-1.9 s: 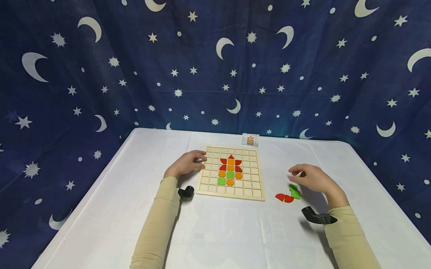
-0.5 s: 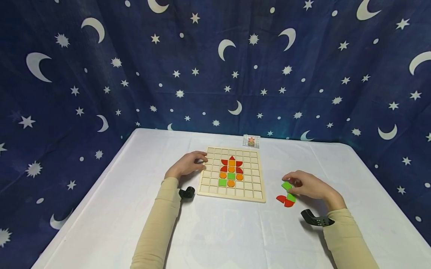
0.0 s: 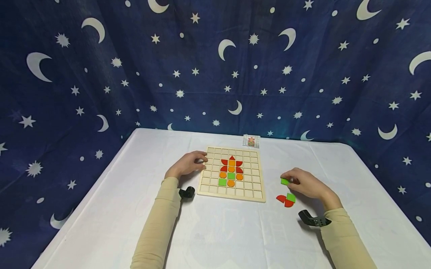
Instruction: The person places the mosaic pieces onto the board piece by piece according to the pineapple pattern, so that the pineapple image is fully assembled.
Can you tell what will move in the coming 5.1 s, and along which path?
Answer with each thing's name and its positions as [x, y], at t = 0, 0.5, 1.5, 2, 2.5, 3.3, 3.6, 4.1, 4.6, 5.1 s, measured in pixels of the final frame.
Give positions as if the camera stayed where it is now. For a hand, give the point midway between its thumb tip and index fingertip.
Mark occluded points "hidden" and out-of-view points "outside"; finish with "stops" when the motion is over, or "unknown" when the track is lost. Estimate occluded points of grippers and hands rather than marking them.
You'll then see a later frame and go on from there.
green square tile: [285, 182] [285, 181] [244, 182] [240, 184] stops
green square tile: [291, 197] [291, 197] [291, 197] [291, 197] [291, 197] [291, 197] [291, 197] [291, 197] [286, 189] [283, 186]
right hand: [287, 183] [285, 183] [243, 185] [241, 187] [241, 185] [287, 185] [293, 197] [296, 200] [288, 192] [283, 187]

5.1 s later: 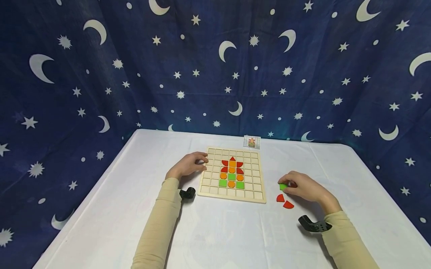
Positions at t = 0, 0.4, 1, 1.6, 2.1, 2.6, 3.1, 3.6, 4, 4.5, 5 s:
green square tile: [284, 187] [282, 184] [242, 183] [223, 189] [230, 191] stops
red quarter-circle tile: [280, 199] [280, 199] [280, 199] [280, 199] [280, 199] [280, 199] [280, 199] [280, 198] [278, 196] [277, 191] [275, 191]
right hand: [284, 188] [283, 185] [243, 184] [223, 191] [230, 194] [232, 193] [253, 184] [284, 197] [282, 197] [280, 194] [276, 193]

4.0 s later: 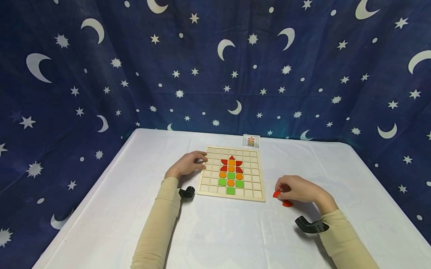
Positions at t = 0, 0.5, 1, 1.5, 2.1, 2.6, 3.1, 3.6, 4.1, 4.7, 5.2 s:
red quarter-circle tile: [277, 194] [276, 190] [274, 190] [275, 191] [277, 190] [259, 189] [240, 189] stops
right hand: [281, 196] [279, 193] [275, 192] [277, 193] [280, 193] [262, 194] [243, 194] [241, 194] [240, 193] [277, 190] [286, 206]

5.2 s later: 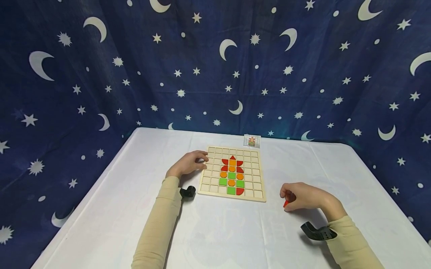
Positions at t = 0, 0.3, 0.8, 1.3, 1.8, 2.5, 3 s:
red quarter-circle tile: [286, 203] [282, 197] [276, 188] [272, 186] [239, 187] [222, 189] [222, 188]
right hand: [287, 206] [284, 199] [281, 192] [276, 188] [242, 189] [225, 192] [225, 191]

